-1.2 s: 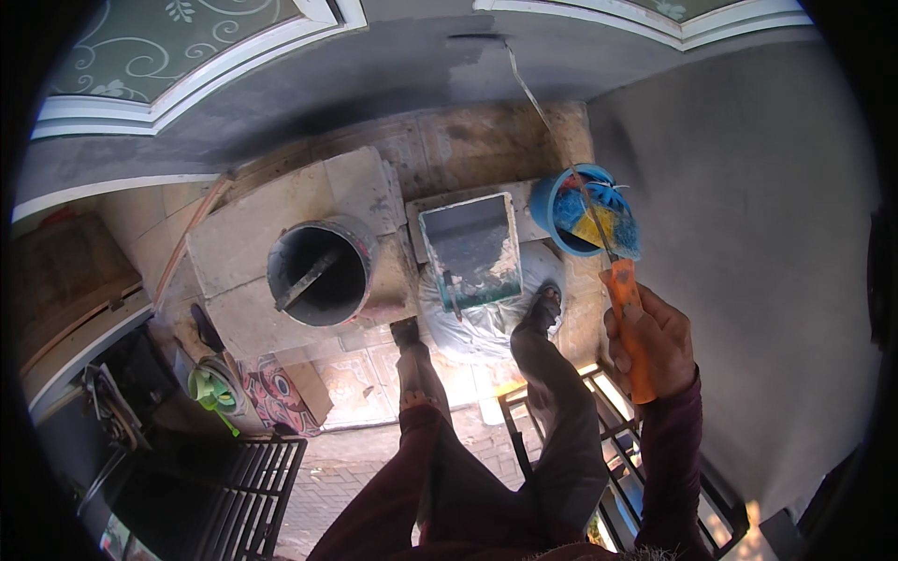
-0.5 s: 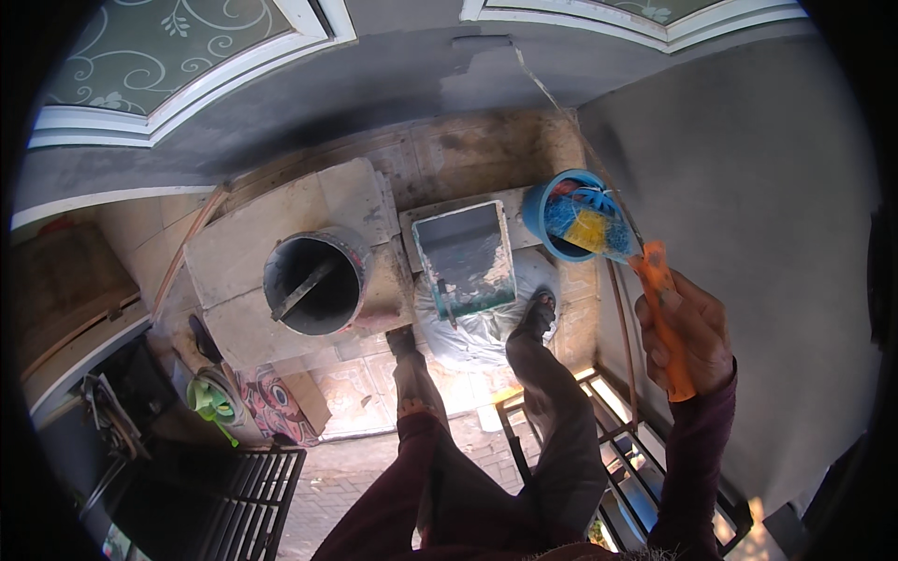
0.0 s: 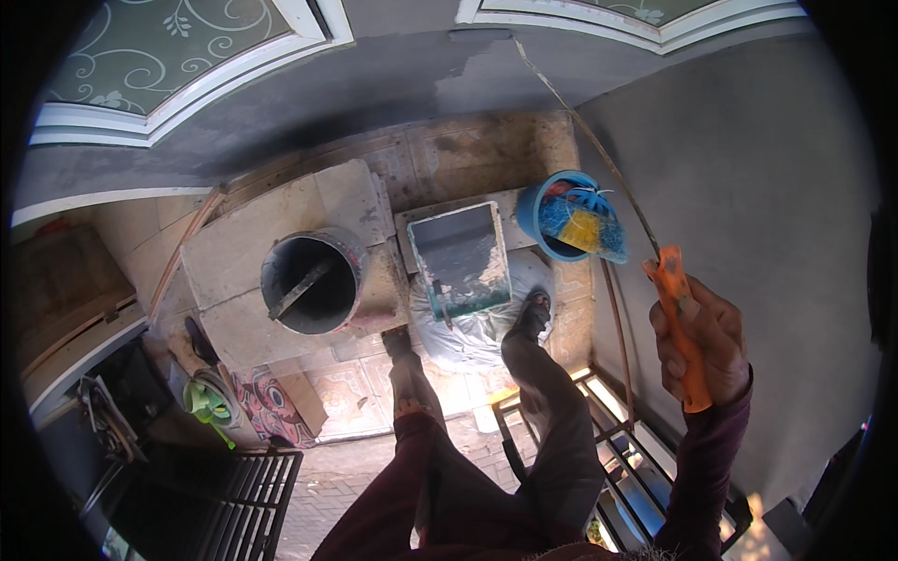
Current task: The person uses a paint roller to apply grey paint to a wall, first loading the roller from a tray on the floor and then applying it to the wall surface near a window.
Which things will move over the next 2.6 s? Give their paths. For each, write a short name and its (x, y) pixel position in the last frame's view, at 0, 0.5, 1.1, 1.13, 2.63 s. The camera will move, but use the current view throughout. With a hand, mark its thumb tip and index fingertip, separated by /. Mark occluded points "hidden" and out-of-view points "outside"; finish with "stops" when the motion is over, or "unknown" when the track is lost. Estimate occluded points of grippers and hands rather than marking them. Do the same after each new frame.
long paint roller with orange handle: (668, 268) (670, 263) (591, 218) (589, 215) (493, 204)
right hand: (691, 298)/(657, 274) (697, 289)/(659, 269) (609, 233)/(593, 244) (606, 232)/(591, 243) (494, 212)/(490, 212)

